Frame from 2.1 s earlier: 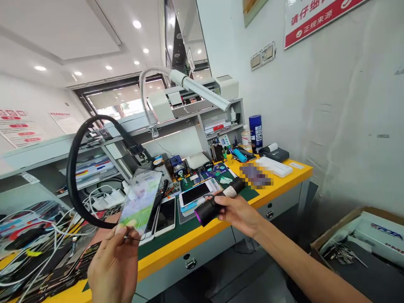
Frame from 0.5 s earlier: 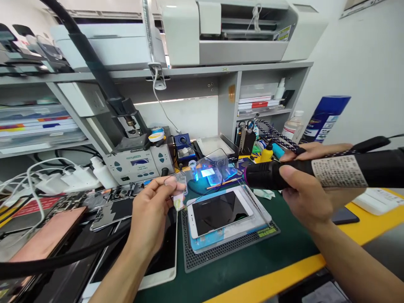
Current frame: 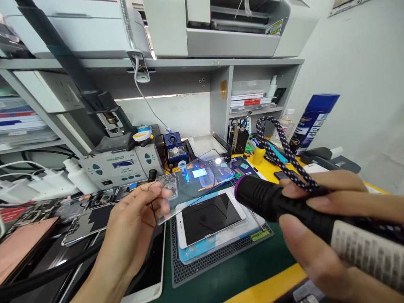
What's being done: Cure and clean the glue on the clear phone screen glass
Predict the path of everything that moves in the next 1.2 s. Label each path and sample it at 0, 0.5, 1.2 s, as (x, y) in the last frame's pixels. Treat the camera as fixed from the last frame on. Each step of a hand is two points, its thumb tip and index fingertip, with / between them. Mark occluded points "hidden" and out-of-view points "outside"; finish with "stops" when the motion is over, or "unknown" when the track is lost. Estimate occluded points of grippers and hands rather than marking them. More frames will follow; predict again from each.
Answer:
black UV flashlight: (335, 236) (305, 252) (301, 244)
right hand: (277, 225)/(320, 202) (266, 235)/(294, 237) (269, 229)/(286, 228)

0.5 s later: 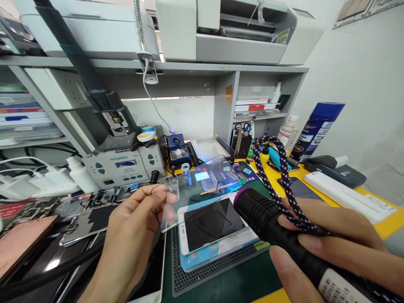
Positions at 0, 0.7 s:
black UV flashlight: (319, 268) (312, 258)
right hand: (275, 246)/(308, 251) (277, 240)/(297, 239)

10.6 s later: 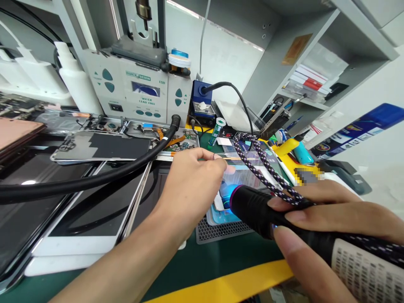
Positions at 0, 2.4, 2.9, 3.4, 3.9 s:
clear phone glass panel: (247, 168) (251, 178) (259, 176) (259, 179) (258, 181)
black UV flashlight: (331, 247) (346, 249) (364, 0) (329, 17) (323, 24)
left hand: (226, 167)/(223, 171) (230, 171)/(226, 176) (235, 169)/(233, 173) (245, 169)/(236, 175) (241, 169)/(236, 175)
right hand: (286, 220)/(288, 228) (293, 227)/(309, 231) (260, 73)/(287, 81) (242, 78)/(268, 84) (247, 75)/(277, 86)

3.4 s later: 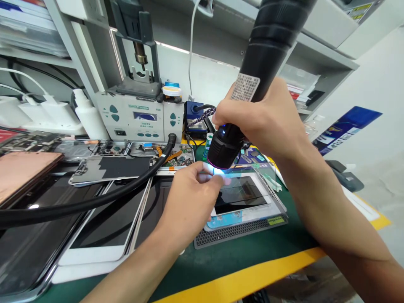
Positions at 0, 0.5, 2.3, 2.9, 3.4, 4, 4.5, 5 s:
black UV flashlight: (256, 80) (253, 84) hidden (256, 85) (255, 90) (253, 90) (249, 88) (250, 87)

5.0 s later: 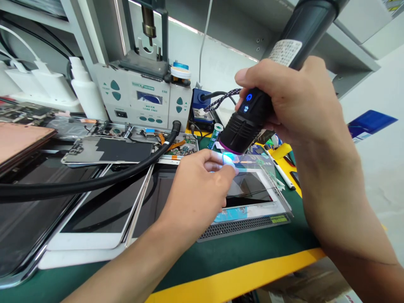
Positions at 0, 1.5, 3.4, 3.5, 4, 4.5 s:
clear phone glass panel: (249, 185) (252, 183) (242, 182) (239, 182) stops
black UV flashlight: (284, 63) (301, 51) outside outside (392, 274) (389, 251)
left hand: (240, 168)/(230, 173) (242, 167)/(233, 168) (218, 163)/(214, 166) (217, 164)/(211, 166) (223, 165)/(218, 173) (221, 166)/(217, 172)
right hand: (239, 79)/(249, 94) (250, 45)/(256, 86) (350, 267)/(373, 267) (355, 271)/(353, 266) (327, 223)/(330, 222) (333, 207)/(334, 218)

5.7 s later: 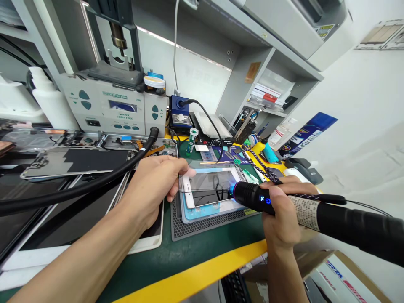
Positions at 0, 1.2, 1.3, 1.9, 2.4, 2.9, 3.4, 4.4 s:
black UV flashlight: (303, 212) (304, 220) (303, 219) (306, 223) (304, 217) (301, 212) stops
left hand: (191, 168)/(189, 173) (190, 173)/(187, 173) (190, 173)/(188, 173) (184, 174)/(180, 175) (182, 174)/(178, 178) (185, 176)/(183, 178) (182, 175)/(184, 177) (184, 176)/(179, 184)
right hand: (272, 187)/(277, 198) (271, 192)/(277, 201) (271, 193)/(278, 202) (285, 197)/(278, 202) unknown

